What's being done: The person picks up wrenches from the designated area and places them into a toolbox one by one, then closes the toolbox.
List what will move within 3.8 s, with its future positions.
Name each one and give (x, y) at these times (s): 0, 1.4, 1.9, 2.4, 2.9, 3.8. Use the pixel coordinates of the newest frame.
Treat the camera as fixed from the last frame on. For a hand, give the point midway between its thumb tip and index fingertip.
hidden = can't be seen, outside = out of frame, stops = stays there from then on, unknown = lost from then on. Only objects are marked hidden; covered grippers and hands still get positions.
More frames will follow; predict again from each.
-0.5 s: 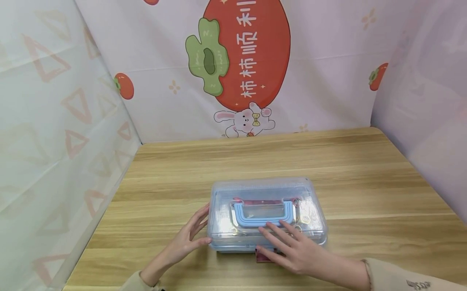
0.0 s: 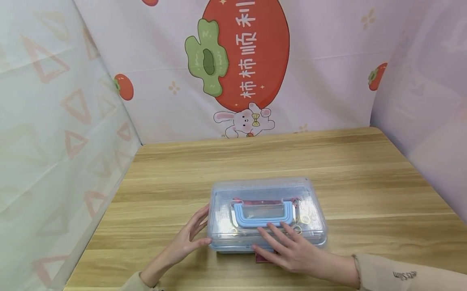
right hand: (261, 251) (273, 254) (269, 251) (268, 254) (271, 251) (271, 249)

